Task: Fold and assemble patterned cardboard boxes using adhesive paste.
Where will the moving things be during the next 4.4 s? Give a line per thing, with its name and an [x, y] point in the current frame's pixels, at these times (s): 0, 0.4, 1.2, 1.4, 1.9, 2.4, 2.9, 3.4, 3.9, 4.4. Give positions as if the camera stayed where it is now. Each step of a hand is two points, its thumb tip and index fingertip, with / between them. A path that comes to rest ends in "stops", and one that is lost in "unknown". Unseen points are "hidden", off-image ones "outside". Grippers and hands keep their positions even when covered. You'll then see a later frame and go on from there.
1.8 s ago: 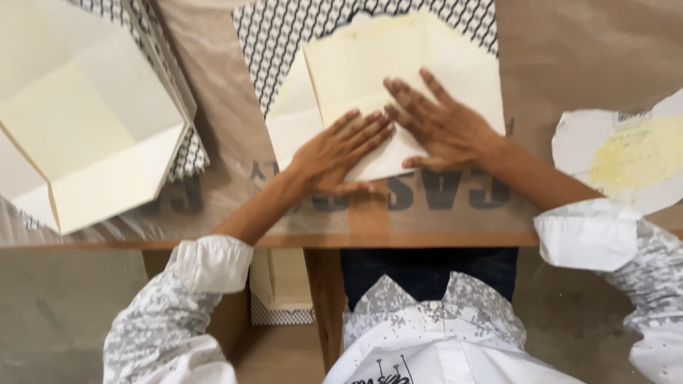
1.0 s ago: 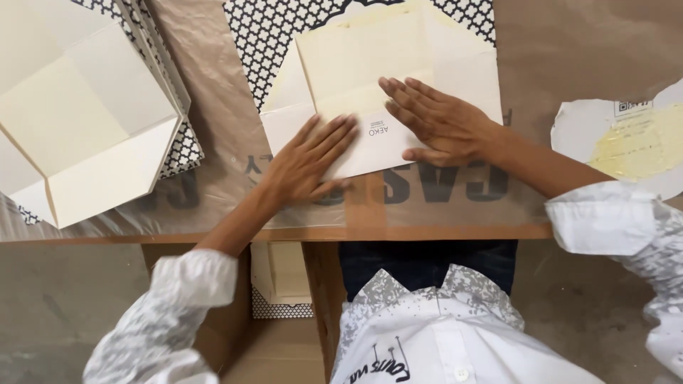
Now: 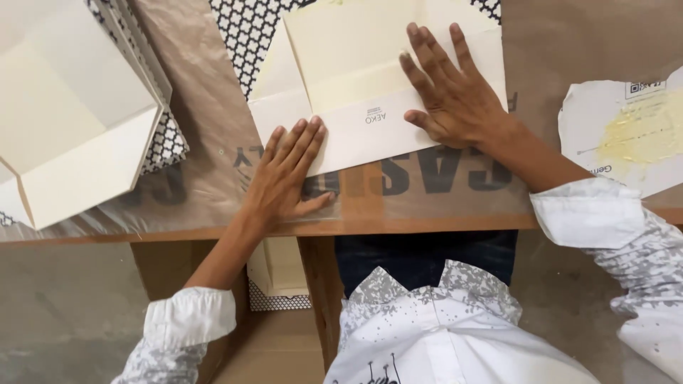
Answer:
black-and-white patterned AMBER paper bag: [363, 48] [383, 42] [374, 44] [384, 46] [370, 38] [352, 25] [352, 17] [359, 16] [359, 19] [372, 45]
left hand: [335, 191]/[319, 125] [412, 127]/[412, 55] [429, 163]/[431, 86] [411, 158]/[414, 83] [317, 114]/[313, 87] [308, 96]/outside unknown
right hand: [403, 116]/[399, 53] [424, 120]/[431, 40] [428, 112]/[441, 25] [440, 102]/[454, 8] [428, 64]/[453, 7] [435, 73]/[461, 18] [426, 67]/[438, 7] [426, 41]/outside [433, 16]/outside [441, 90]/[460, 38]

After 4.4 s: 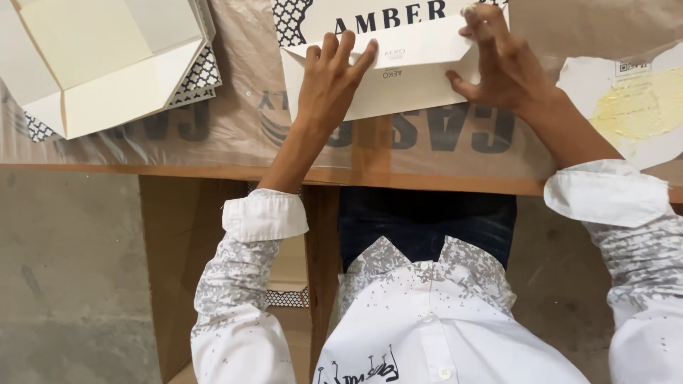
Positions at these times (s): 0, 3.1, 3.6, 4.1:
black-and-white patterned AMBER paper bag: [393, 21] [364, 30] [358, 35] [366, 41]
left hand: [345, 71]/[370, 37] [348, 25]/outside [400, 95]/[357, 44] [341, 122]/[309, 82]

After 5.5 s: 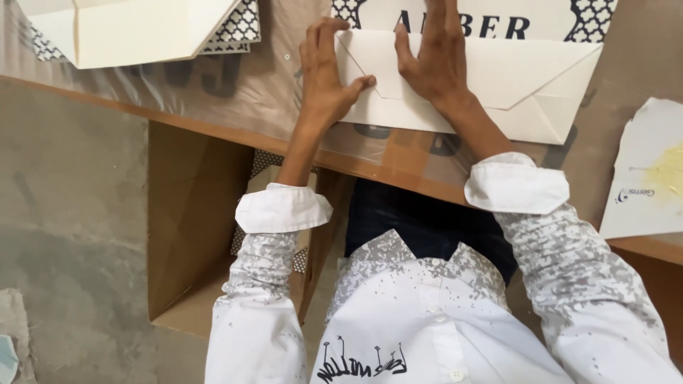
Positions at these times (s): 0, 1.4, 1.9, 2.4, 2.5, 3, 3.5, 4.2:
black-and-white patterned AMBER paper bag: [461, 27] [455, 16] [453, 14] [455, 19] [450, 17] stops
left hand: [374, 79]/[342, 23] [358, 13]/[358, 56] [387, 24]/[384, 72] [455, 22]/[425, 48] [460, 34]/[424, 50] [466, 48]/[427, 50] [468, 45]/[429, 39] [469, 41]/[429, 39]
right hand: [403, 27]/outside outside outside [539, 27]/[487, 16] [586, 39]/[522, 42] [636, 18]/[567, 41] [577, 38]/[506, 4] [534, 26]/[481, 29]

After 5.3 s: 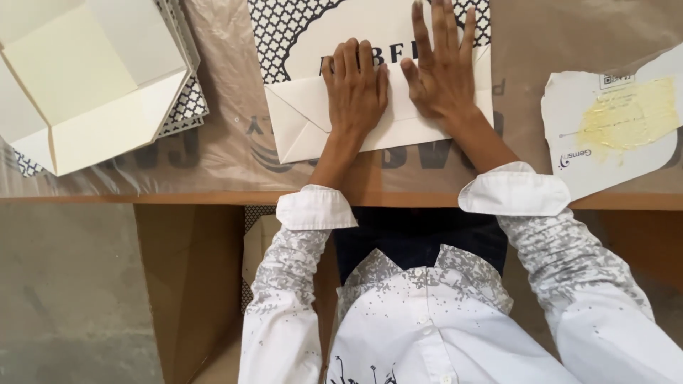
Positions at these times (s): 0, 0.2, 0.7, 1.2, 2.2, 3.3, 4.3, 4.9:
left hand: [384, 70]/[366, 48] [394, 77]/[373, 40] [383, 98]/[355, 43] [343, 148]/[315, 57] [338, 141]/[315, 67] [447, 122]/[436, 35] [424, 111]/[403, 44] [387, 109]/[378, 61]
right hand: [398, 63]/[414, 8] [389, 74]/[403, 16] [388, 86]/[394, 23] [389, 80]/[396, 21] [385, 78]/[396, 20] [483, 46]/outside [395, 92]/[395, 30] [386, 74]/[390, 17]

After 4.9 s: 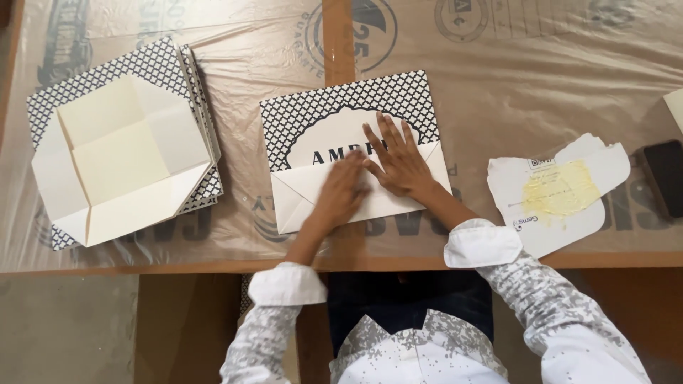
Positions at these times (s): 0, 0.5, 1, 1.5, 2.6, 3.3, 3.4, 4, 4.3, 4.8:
black-and-white patterned AMBER paper bag: [353, 149] [354, 148] [353, 150] [354, 145] [350, 147] [351, 143] [351, 142] [350, 141] [362, 137] [354, 142]
left hand: [368, 188]/[360, 152] [335, 158]/[299, 138] [339, 159]/[301, 138] [352, 163]/[330, 132] [353, 170]/[334, 134] [353, 165]/[335, 130] [352, 165]/[334, 130] [349, 162]/[329, 130] stops
right hand: [365, 161]/[367, 123] [362, 159]/[371, 120] [361, 159]/[373, 120] [369, 157]/[379, 114] [605, 283]/[588, 259] [560, 273]/[552, 248] [563, 270]/[551, 244] [566, 270]/[546, 244] [582, 288]/[566, 268] [603, 282]/[607, 278]

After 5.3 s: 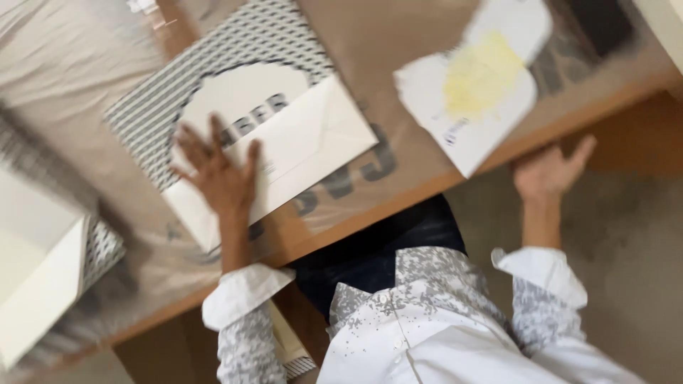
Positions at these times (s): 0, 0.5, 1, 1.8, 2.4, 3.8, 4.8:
black-and-white patterned AMBER paper bag: [243, 119] [230, 135] [229, 132] [219, 123] [222, 124] stops
left hand: [258, 145]/[211, 118] [249, 152]/[197, 128] [249, 148]/[199, 124] [240, 146]/[191, 122] stops
right hand: [588, 141]/[545, 114] [557, 134]/[510, 102] [528, 168]/[491, 144] [534, 157]/[499, 178] [450, 151]/[466, 139] [448, 165]/[453, 134] [446, 169]/[433, 144]

